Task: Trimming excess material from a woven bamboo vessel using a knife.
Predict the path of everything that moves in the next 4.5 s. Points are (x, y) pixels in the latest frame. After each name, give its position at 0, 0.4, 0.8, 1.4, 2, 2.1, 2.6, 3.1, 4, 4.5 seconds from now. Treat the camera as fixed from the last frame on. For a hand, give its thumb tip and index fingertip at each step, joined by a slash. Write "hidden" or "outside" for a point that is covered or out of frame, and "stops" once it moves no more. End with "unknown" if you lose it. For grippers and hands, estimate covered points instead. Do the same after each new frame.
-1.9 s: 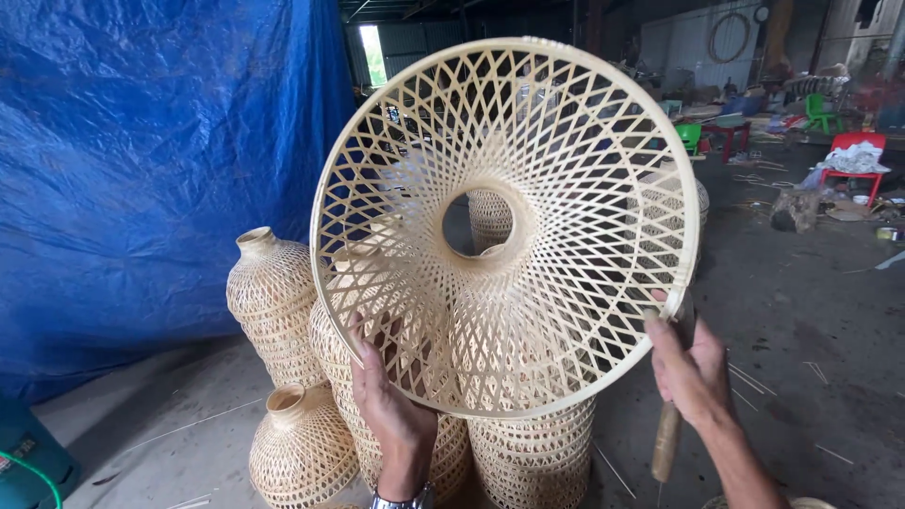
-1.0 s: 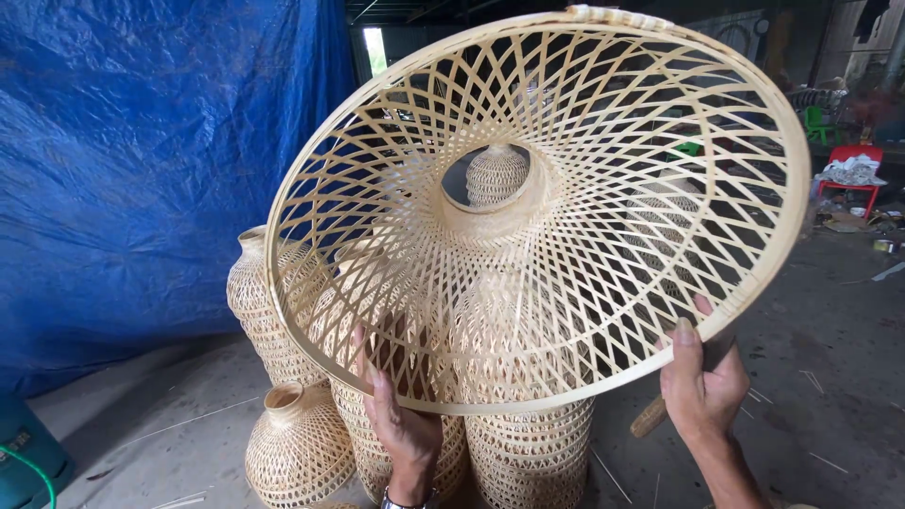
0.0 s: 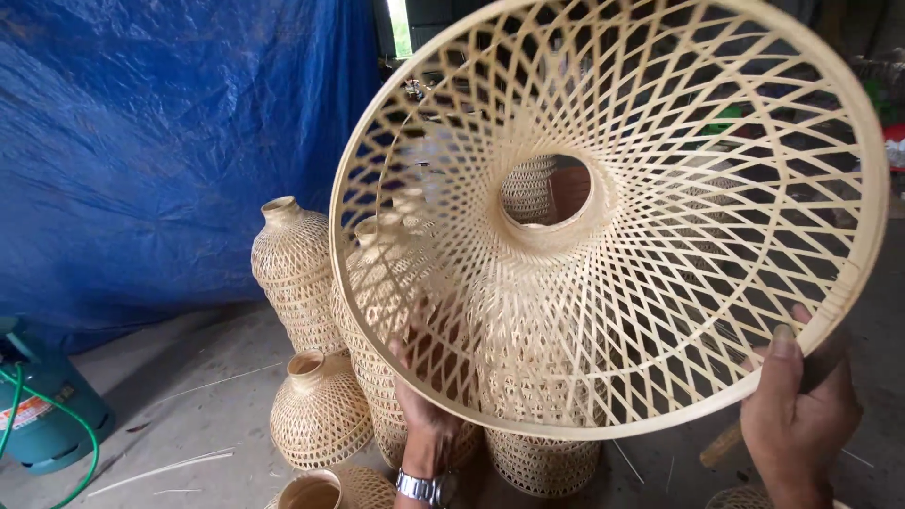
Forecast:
flared woven bamboo vessel: (587, 215) (520, 303) (532, 291) (580, 317) (559, 294) (561, 294) (545, 290) (556, 309) (510, 281) (499, 283)
wooden-handled knife: (771, 403) (751, 424) (764, 459) (706, 508) (713, 492) (702, 462) (694, 442) (713, 432) (637, 418) (635, 417)
left hand: (398, 345)/(420, 308) (418, 387)/(411, 349) (425, 417)/(430, 373) (478, 379)/(483, 364) (492, 359)/(496, 345) (496, 358)/(501, 341) (498, 366)/(501, 351) (486, 357)/(495, 349) (504, 381)/(514, 378) (508, 386)/(515, 375)
right hand: (788, 342)/(793, 316) (756, 330)/(764, 308) (759, 328)/(762, 316) (677, 416)/(659, 422) (674, 420)/(695, 372) (646, 420)/(673, 356) (618, 388)/(634, 312) (630, 371)/(615, 323) (588, 385)/(617, 311) (582, 384)/(609, 312)

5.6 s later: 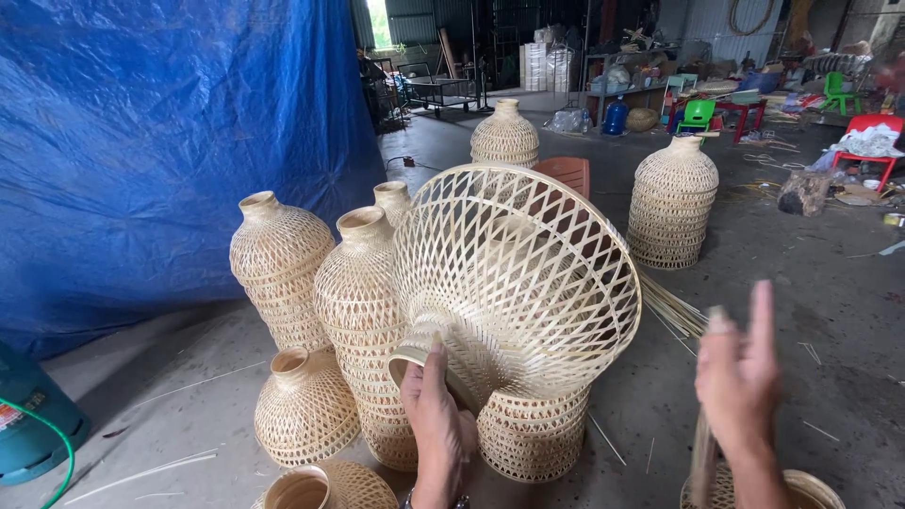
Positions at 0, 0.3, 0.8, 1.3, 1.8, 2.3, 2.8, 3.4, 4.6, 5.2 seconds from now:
flared woven bamboo vessel: (506, 286) (509, 287) (503, 286) (493, 284) (468, 290) (491, 294) (468, 281) (446, 280) (508, 303) (531, 341)
wooden-handled knife: (704, 438) (618, 393) (608, 386) (608, 385) (599, 390) (635, 391) (605, 385) (605, 381) (717, 363) (722, 342)
left hand: (434, 347)/(446, 339) (443, 351)/(453, 344) (447, 355)/(459, 342) (453, 364)/(459, 347) (471, 378)/(479, 369) (442, 369)/(452, 364) (458, 380)/(466, 367) (477, 385)/(490, 385) (431, 339)/(440, 352) (469, 291)/(480, 300)
right hand: (708, 321)/(749, 283) (577, 365)/(593, 302) (557, 360)/(578, 288) (557, 358)/(575, 288) (554, 350)/(563, 296) (598, 344)/(596, 300) (561, 363)/(586, 290) (559, 355)/(588, 287) (593, 364)/(556, 296) (617, 357)/(534, 338)

